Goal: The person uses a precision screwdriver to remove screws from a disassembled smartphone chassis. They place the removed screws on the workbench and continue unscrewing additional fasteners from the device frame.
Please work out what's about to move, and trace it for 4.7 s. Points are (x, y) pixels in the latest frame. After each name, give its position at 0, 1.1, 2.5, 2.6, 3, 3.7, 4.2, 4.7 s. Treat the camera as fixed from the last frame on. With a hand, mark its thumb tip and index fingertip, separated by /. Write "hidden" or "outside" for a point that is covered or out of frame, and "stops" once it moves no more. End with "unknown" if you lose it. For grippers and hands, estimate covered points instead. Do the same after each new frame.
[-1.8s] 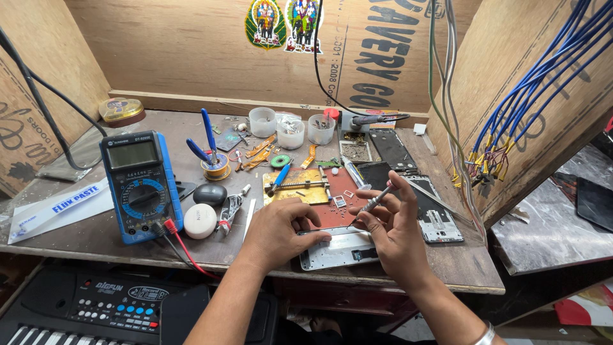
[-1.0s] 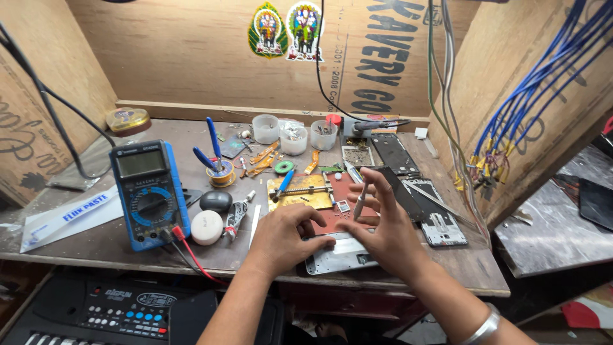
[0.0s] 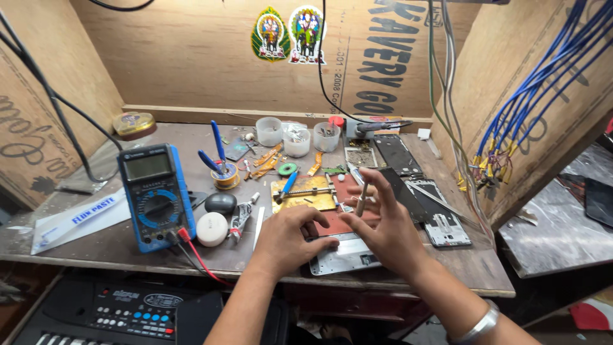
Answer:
silver precision screwdriver with pink cap: (362, 199) (358, 201) (382, 188) (382, 188) (384, 188) (361, 199) (382, 203) (382, 218)
right hand: (347, 218)/(361, 172) (350, 218)/(359, 175) (374, 194)/(395, 162) (374, 195)/(394, 162) (376, 194)/(400, 160) (358, 211)/(345, 174) (373, 212)/(381, 182) (374, 227)/(378, 208)

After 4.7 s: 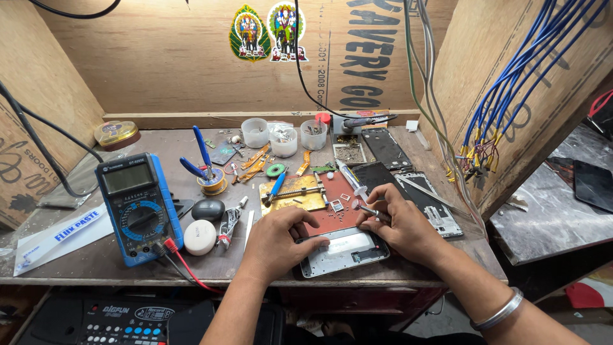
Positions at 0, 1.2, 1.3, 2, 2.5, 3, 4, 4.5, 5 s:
silver precision screwdriver with pink cap: (374, 213) (382, 194) (382, 193) (379, 193) (362, 199) (371, 191) (365, 193) (359, 198) (361, 205)
right hand: (367, 222)/(370, 203) (377, 203)/(402, 161) (376, 202)/(401, 162) (372, 205)/(392, 164) (345, 214)/(363, 175) (354, 209)/(376, 172) (350, 209)/(368, 166) (348, 214)/(358, 169) (355, 219)/(365, 180)

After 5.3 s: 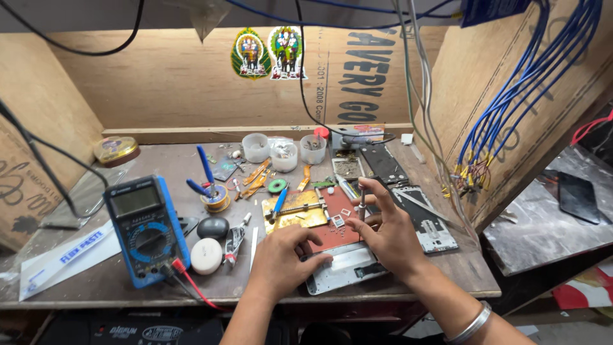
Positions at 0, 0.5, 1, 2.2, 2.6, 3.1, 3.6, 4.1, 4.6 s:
silver precision screwdriver with pink cap: (362, 209) (363, 218) (355, 222) (385, 228) (415, 276) (410, 280) (419, 253) (428, 253) (425, 254)
right hand: (352, 222)/(364, 181) (361, 230)/(349, 184) (355, 233)/(334, 196) (375, 236)/(390, 206) (402, 282)/(418, 259) (402, 287)/(421, 273) (427, 263)/(421, 226) (426, 260)/(457, 222) (423, 262)/(449, 223)

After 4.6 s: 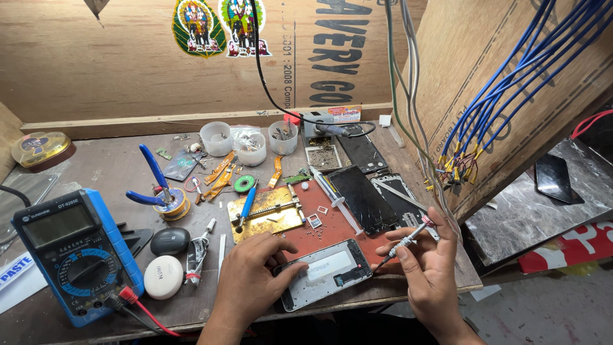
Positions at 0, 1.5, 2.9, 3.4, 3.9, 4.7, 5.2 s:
silver precision screwdriver with pink cap: (405, 242) (384, 250) (388, 245) (385, 253) (367, 202) (347, 207) (312, 249)
left hand: (304, 267)/(289, 253) (305, 265)/(290, 250) (305, 264)/(292, 247) (305, 262)/(292, 247) (306, 260)/(292, 248) (294, 243)/(292, 240) (290, 242)/(290, 230)
right hand: (403, 250)/(429, 209) (380, 268)/(392, 232) (372, 259)/(394, 218) (375, 268)/(394, 231) (370, 219)/(362, 171) (337, 223)/(347, 188) (311, 261)/(315, 232)

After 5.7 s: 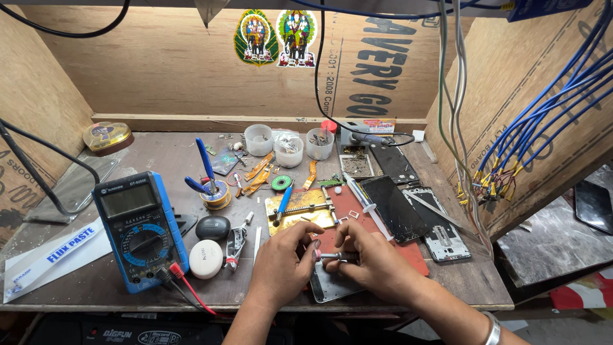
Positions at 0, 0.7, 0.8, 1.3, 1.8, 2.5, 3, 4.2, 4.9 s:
silver precision screwdriver with pink cap: (337, 256) (350, 230) (348, 231) (348, 232) (332, 251) (332, 246) (333, 247) (357, 218) (348, 235)
left hand: (317, 245)/(318, 234) (323, 252)/(323, 242) (324, 252)/(324, 243) (325, 252)/(325, 242) (328, 256)/(324, 242) (328, 256)/(322, 242) (326, 254)/(319, 240) (315, 241)/(317, 235) (316, 241)/(318, 232)
right hand: (334, 265)/(338, 242) (345, 241)/(363, 195) (343, 242)/(362, 197) (341, 243)/(359, 199) (326, 263)/(335, 227) (327, 256)/(334, 233) (324, 270)/(339, 228) (355, 228)/(343, 206) (342, 251)/(350, 220)

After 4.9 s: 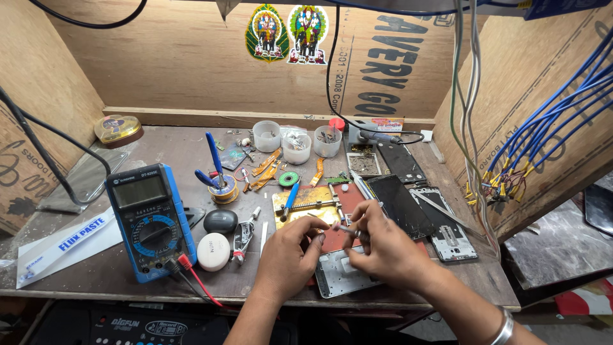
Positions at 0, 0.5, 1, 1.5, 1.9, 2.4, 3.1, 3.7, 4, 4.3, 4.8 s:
silver precision screwdriver with pink cap: (353, 233) (351, 263) (351, 249) (369, 243) (368, 243) (365, 244) (367, 236) (352, 253) (355, 259) (355, 264) (366, 239)
left hand: (321, 238)/(324, 229) (324, 238)/(326, 229) (330, 246)/(328, 236) (339, 261)/(334, 239) (340, 260)/(333, 240) (344, 259)/(332, 240) (336, 255)/(331, 240) (329, 249)/(331, 237) (329, 250)/(331, 238) (331, 250)/(330, 238) (338, 261)/(331, 241)
right hand: (347, 249)/(356, 218) (346, 280)/(353, 252) (359, 264)/(345, 231) (364, 250)/(384, 207) (362, 251)/(383, 209) (357, 257)/(378, 214) (357, 256)/(359, 210) (340, 275)/(348, 228) (342, 275)/(352, 239) (352, 275)/(352, 245) (364, 246)/(382, 203)

